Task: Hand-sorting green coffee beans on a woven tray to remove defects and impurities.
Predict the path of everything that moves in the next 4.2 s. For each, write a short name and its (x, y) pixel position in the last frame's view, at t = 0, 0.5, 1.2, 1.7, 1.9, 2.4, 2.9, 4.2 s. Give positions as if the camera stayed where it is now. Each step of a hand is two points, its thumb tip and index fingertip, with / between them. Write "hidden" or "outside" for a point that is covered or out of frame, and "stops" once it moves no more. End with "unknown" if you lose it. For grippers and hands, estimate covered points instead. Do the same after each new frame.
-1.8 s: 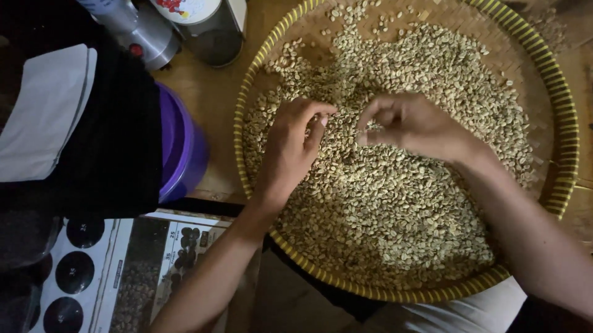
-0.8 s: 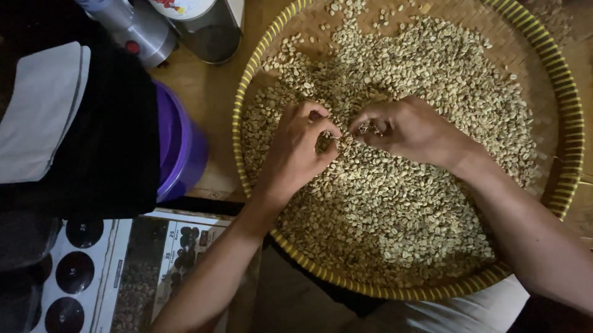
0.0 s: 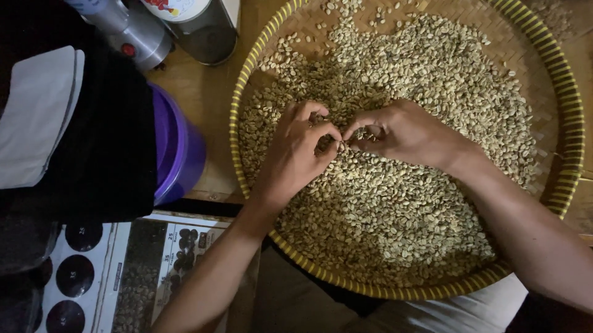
left hand: (334, 145)/(334, 141) (334, 142)/(334, 139) (340, 141)/(339, 132) (335, 146)/(337, 140) (339, 148)/(340, 141) (329, 136)/(335, 133) (328, 133)/(341, 126) (340, 144)/(342, 131)
right hand: (359, 149)/(347, 132) (359, 148)/(346, 132) (372, 146)/(364, 136) (372, 153)/(363, 134) (374, 142)/(364, 126) (369, 155)/(353, 138) (385, 141)/(363, 122) (392, 127)/(378, 117)

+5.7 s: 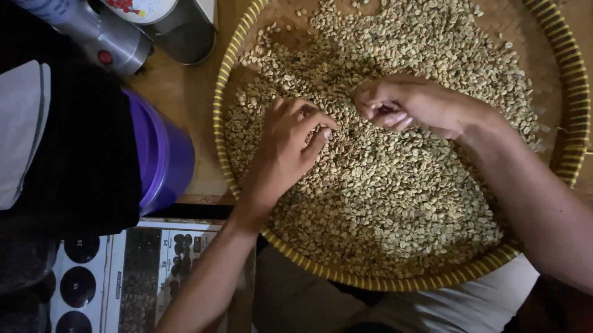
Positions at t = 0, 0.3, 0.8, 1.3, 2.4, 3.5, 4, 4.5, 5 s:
left hand: (327, 135)/(331, 129) (337, 164)/(331, 152) (326, 148)/(327, 140) (327, 147)/(327, 142) (329, 128)/(328, 117) (323, 132)/(339, 110) (320, 134)/(337, 122) (317, 124)/(329, 115) (327, 130)/(332, 119)
right hand: (367, 101)/(357, 114) (363, 120)/(366, 129) (359, 163)/(347, 142) (359, 162)/(346, 144) (365, 120)/(378, 137) (371, 106)/(360, 105) (383, 136)/(365, 137) (378, 175)/(360, 139) (372, 109)/(367, 95)

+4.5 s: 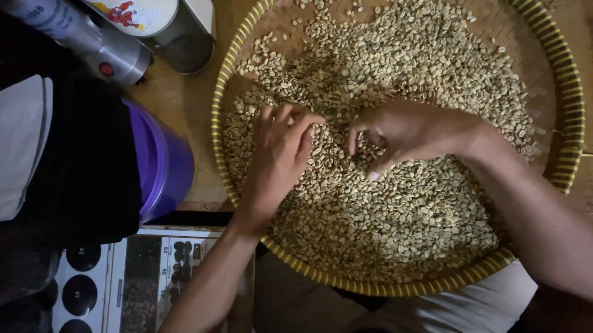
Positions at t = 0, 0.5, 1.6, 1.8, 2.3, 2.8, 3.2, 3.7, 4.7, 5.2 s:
left hand: (312, 133)/(323, 124) (322, 139)/(326, 128) (315, 139)/(324, 130) (303, 136)/(318, 127) (313, 136)/(322, 126) (342, 172)/(343, 164) (323, 144)/(325, 137) (321, 142)/(324, 136) (325, 146)/(326, 137) (323, 149)/(330, 132)
right hand: (372, 182)/(354, 147) (365, 117)/(360, 104) (377, 125)/(358, 119) (378, 115)/(364, 111) (380, 116)/(363, 111) (354, 133)/(346, 117) (374, 152)/(358, 137) (364, 142)/(346, 137) (362, 138)/(344, 136) (366, 124)/(352, 117)

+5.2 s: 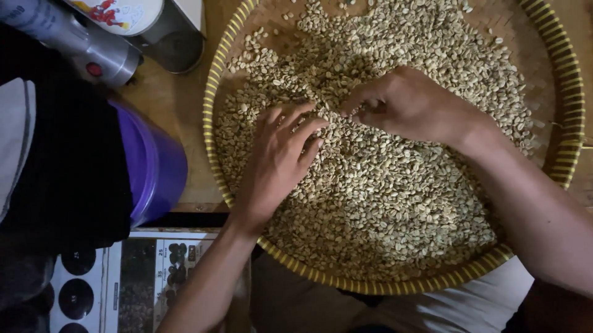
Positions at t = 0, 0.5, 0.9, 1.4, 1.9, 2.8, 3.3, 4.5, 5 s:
pile of green coffee beans: (373, 141) (374, 140) (375, 141) (373, 146) (367, 150) (372, 144) stops
left hand: (319, 143)/(326, 126) (304, 132)/(322, 115) (275, 117)/(279, 97) (372, 154)/(339, 107) (411, 101)/(389, 49) (298, 117)/(311, 69) (311, 109)/(309, 67) (311, 118)/(315, 97) (306, 120)/(318, 98)
right hand: (363, 118)/(348, 110) (364, 84)/(340, 72) (364, 113)/(344, 124) (390, 49)/(363, 50) (420, 31)/(393, 24) (372, 89)/(362, 81) (364, 134)/(347, 125) (369, 81)/(376, 102) (362, 97)/(351, 100)

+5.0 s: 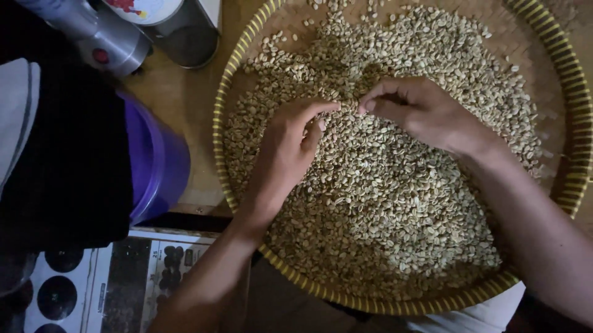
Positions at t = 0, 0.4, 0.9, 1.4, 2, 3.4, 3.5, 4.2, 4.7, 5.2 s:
left hand: (320, 127)/(334, 106) (337, 140)/(346, 114) (339, 142)/(349, 120) (338, 141)/(347, 120) (328, 126)/(336, 114) (307, 124)/(323, 108) (312, 122)/(324, 108) (321, 131)/(332, 116) (322, 129)/(332, 118) (337, 166)/(341, 155)
right hand: (377, 108)/(365, 111) (379, 128)/(362, 124) (367, 133)/(356, 122) (372, 120)/(364, 124) (379, 91)/(357, 103) (386, 116)/(376, 119) (393, 105)/(381, 105) (367, 147)/(357, 141) (377, 166)/(363, 157) (383, 111)/(378, 126)

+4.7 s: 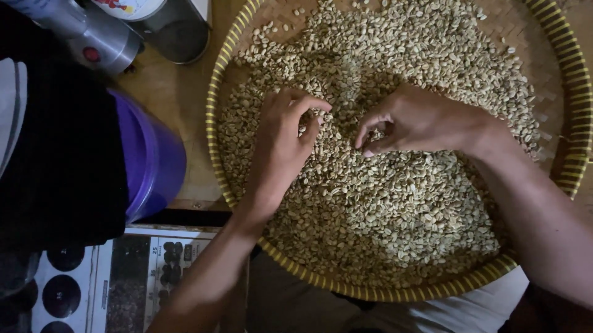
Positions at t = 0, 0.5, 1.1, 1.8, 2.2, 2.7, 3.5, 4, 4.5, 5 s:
left hand: (316, 120)/(325, 109) (333, 158)/(336, 147) (332, 127)/(333, 123) (333, 123)/(331, 116) (326, 140)/(327, 132) (330, 141)/(336, 132) (330, 136)/(327, 131) (325, 121)/(327, 114) (328, 123)/(331, 107) (330, 119)/(323, 101)
right hand: (373, 156)/(359, 148) (378, 100)/(374, 116) (354, 125)/(360, 133) (357, 122)/(356, 126) (377, 80)/(385, 105) (362, 103)/(356, 116) (364, 133)/(350, 122) (363, 139)/(347, 124) (373, 99)/(358, 106) (371, 85)/(377, 100)

